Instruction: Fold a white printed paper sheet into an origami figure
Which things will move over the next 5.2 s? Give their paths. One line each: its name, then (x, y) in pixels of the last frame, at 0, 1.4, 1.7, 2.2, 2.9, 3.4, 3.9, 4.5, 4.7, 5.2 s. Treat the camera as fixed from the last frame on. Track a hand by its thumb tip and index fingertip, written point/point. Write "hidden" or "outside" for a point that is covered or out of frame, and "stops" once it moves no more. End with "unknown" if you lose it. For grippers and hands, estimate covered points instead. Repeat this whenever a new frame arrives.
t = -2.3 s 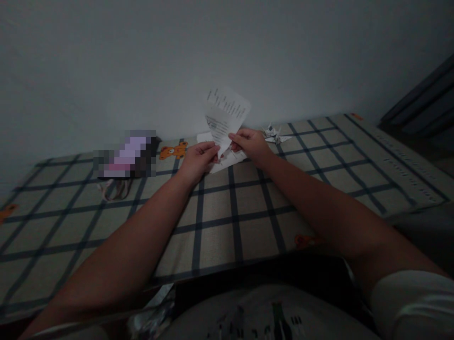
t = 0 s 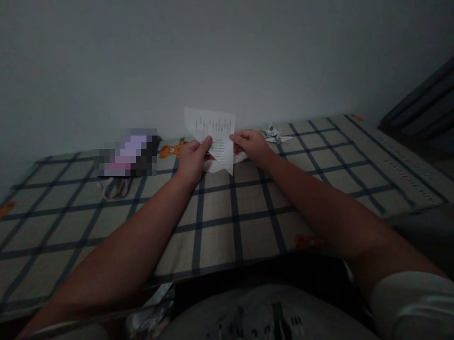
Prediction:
white printed paper sheet: (215, 135) (219, 132) (219, 131) (216, 135) (215, 130) (218, 132) (224, 137) (224, 132) (226, 130) (223, 127)
left hand: (210, 136)/(212, 147) (217, 143)/(215, 147) (221, 147)/(216, 144) (203, 133)/(207, 140) (199, 129)/(198, 143) (204, 135)/(203, 139) (216, 149)/(212, 143) (212, 140)/(214, 148) (217, 144)/(213, 135) (219, 146)/(219, 148)
right hand: (228, 135)/(230, 143) (234, 132)/(235, 139) (234, 131)/(235, 138) (230, 136)/(233, 143) (234, 125)/(236, 130) (237, 124)/(238, 123) (235, 144)/(234, 134) (237, 129)/(238, 132) (238, 130)/(240, 128) (234, 131)/(233, 126)

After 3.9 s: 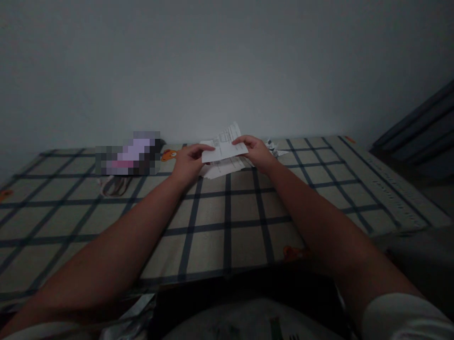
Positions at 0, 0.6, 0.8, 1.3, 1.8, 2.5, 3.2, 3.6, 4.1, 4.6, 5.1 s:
left hand: (215, 157)/(213, 151) (213, 148)/(214, 156) (217, 152)/(214, 144) (219, 154)/(218, 156) (224, 159)/(220, 158) (224, 162)/(213, 167) (225, 164)/(216, 166) unknown
right hand: (234, 153)/(234, 145) (237, 141)/(238, 143) (238, 141)/(240, 140) (234, 141)/(234, 137) (231, 144)/(233, 146) (230, 143)/(232, 147) (233, 138)/(232, 144) (228, 147)/(228, 150) stops

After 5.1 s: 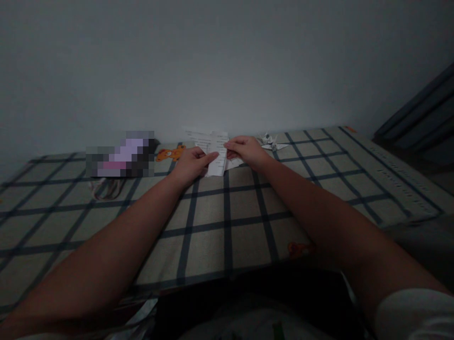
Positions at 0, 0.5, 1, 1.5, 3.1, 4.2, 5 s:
white printed paper sheet: (214, 145) (215, 147) (214, 147) (210, 146) (199, 139) (208, 143) (212, 147)
left hand: (218, 154)/(218, 154) (222, 157)/(220, 158) (220, 157)/(219, 159) (218, 153)/(218, 154) (209, 145)/(208, 145) (216, 152)/(217, 150) (218, 156)/(217, 157)
right hand: (223, 145)/(225, 149) (228, 139)/(227, 145) (225, 141)/(226, 144) (223, 147)/(223, 151) (218, 155)/(218, 161) (218, 150)/(224, 157) (223, 141)/(226, 146)

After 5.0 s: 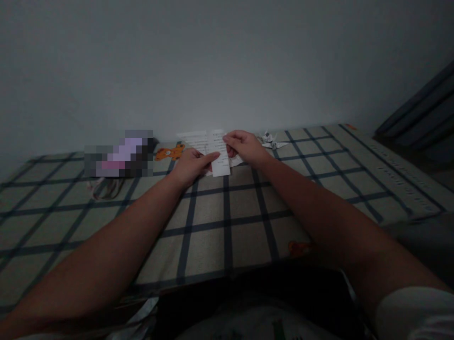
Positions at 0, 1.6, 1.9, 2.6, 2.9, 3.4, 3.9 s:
white printed paper sheet: (211, 145) (203, 142) (214, 158) (218, 163) (216, 170) stops
left hand: (217, 155)/(217, 156) (198, 135)/(208, 142) unknown
right hand: (222, 140)/(225, 144) (228, 142)/(228, 138) (230, 142)/(227, 137) (226, 133)/(228, 137) (221, 146)/(220, 147) (216, 148)/(219, 154) (217, 154)/(221, 158)

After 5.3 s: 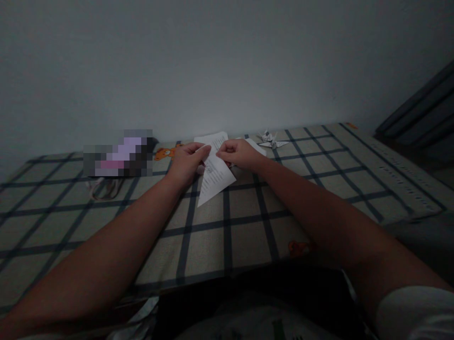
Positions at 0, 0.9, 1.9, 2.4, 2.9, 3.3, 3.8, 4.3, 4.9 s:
white printed paper sheet: (214, 174) (217, 176) (215, 164) (213, 160) (208, 154) (208, 154) (208, 156) (212, 162) (213, 168)
right hand: (217, 155)/(223, 160) (218, 156)/(222, 159) (217, 153)/(228, 159) (218, 156)/(227, 160) (215, 161)/(226, 166) (214, 160)/(228, 165) (214, 157)/(232, 163) (218, 154)/(229, 161) (218, 150)/(229, 158)

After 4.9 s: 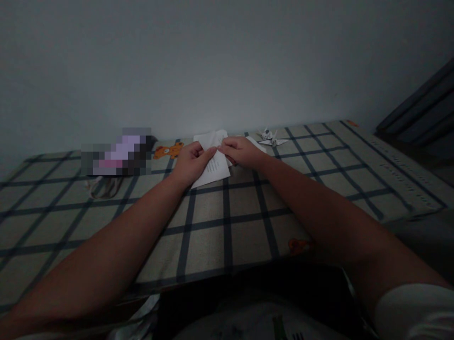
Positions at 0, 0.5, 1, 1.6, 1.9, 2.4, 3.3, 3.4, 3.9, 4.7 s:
white printed paper sheet: (213, 166) (209, 159) (205, 156) (210, 155) (212, 157) (212, 159) stops
left hand: (217, 150)/(216, 151) (208, 142)/(207, 142) (204, 138)/(202, 142) (206, 141)/(208, 140) (210, 144)/(212, 142) (212, 145)/(213, 146) stops
right hand: (218, 148)/(229, 156) (215, 148)/(226, 157) (215, 148)/(227, 158) (221, 136)/(227, 150) (220, 142)/(223, 147) (220, 146)/(219, 148) (220, 144)/(222, 150) (220, 144)/(222, 150) (220, 144)/(222, 150) (219, 151)/(220, 151)

